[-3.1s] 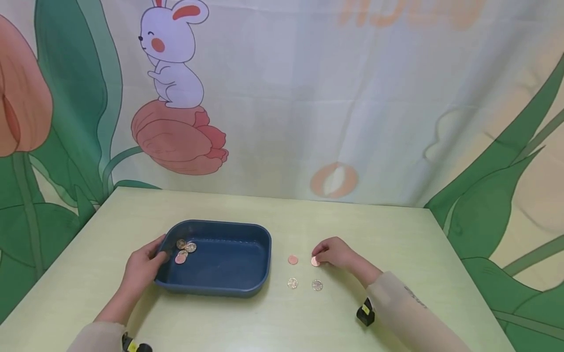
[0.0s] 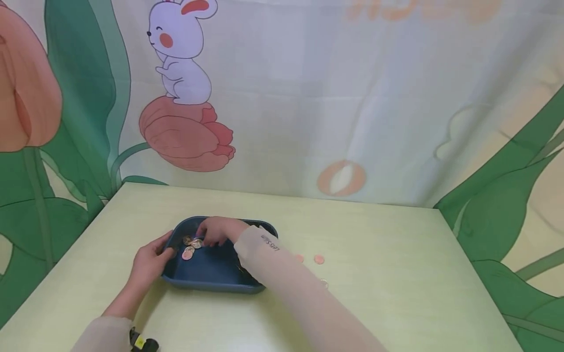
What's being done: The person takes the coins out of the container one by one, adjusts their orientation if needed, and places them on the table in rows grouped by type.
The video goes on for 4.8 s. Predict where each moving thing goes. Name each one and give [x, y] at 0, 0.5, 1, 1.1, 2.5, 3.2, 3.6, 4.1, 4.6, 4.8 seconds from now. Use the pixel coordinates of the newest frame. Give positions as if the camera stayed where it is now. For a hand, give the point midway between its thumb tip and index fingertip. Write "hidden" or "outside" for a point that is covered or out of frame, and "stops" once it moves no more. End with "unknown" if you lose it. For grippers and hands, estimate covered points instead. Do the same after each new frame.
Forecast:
gold coin: [197, 242] [196, 243] [194, 246] [193, 247] [236, 227] [315, 251] [343, 275] [353, 285] stops
right hand: [207, 236] [205, 239] [203, 240] [203, 240] [242, 221] [316, 245] [341, 268] [351, 275] stops

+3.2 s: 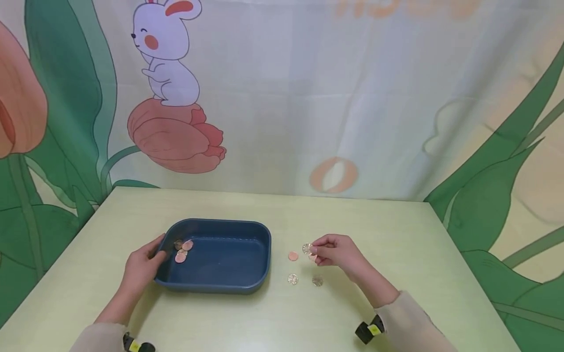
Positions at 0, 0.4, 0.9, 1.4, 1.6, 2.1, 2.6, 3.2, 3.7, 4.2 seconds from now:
gold coin: [308, 248] [336, 271] [346, 281] stops
right hand: [309, 243] [335, 264] [345, 271] [345, 274] [344, 273] [342, 273] [335, 255] [280, 221] [249, 211] [216, 220]

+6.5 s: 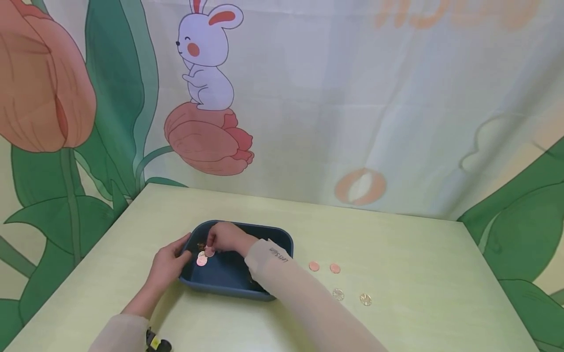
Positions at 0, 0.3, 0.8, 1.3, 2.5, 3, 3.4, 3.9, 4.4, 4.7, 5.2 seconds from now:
copper coin: [210, 251] [210, 247] [235, 234] [285, 242] [364, 273] stops
right hand: [215, 242] [218, 238] [241, 226] [288, 233] [359, 263] [359, 264] [360, 262] [359, 263] [359, 263] [352, 249] [299, 226]

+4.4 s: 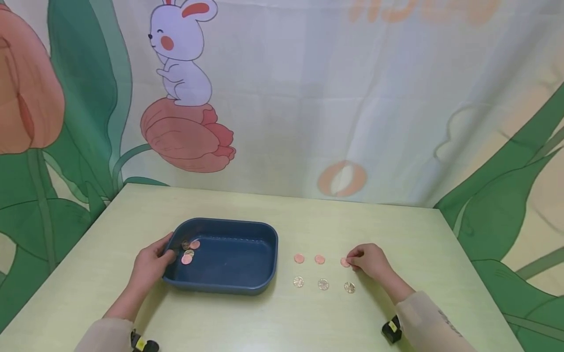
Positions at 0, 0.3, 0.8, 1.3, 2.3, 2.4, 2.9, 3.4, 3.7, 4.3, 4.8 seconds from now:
copper coin: [195, 244] [195, 244] [195, 244] [195, 244] [195, 245] [195, 245] [193, 249] [195, 252] [192, 245] [213, 231] [253, 232]
right hand: [343, 253] [336, 240] [282, 221] [228, 220] [201, 239] [202, 239] [201, 245] [202, 242] [199, 235] [218, 225] [256, 224]

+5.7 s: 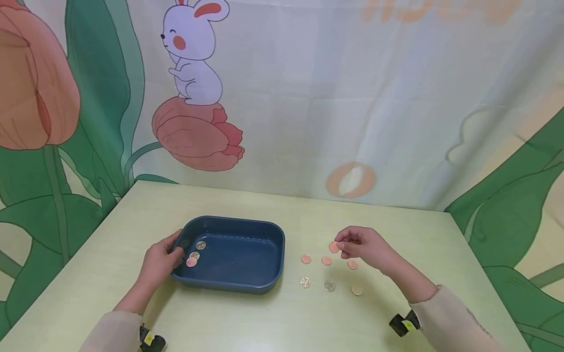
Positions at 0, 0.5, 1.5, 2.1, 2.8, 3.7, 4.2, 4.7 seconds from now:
copper coin: [334, 246] [372, 259] [379, 265] [377, 265] [376, 265] hidden hidden [376, 265]
right hand: [333, 240] [366, 251] [375, 256] [372, 258] [373, 257] [308, 224] [250, 228] [223, 234]

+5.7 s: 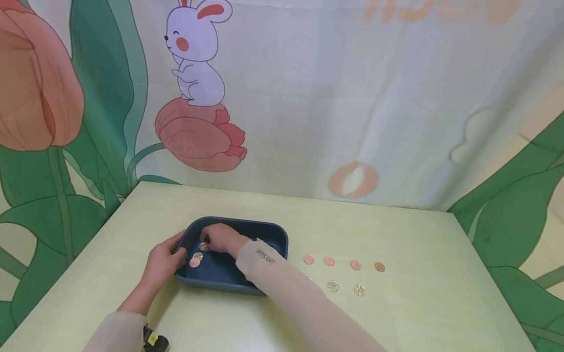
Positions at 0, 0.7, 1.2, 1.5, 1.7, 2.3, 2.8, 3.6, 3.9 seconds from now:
gold coin: [204, 245] [203, 248] [213, 225] [244, 220] [264, 223] [329, 251] [372, 272] [386, 289] [387, 290]
right hand: [210, 239] [210, 240] [219, 220] [247, 215] [268, 217] [328, 245] [367, 264] [381, 280] [380, 280]

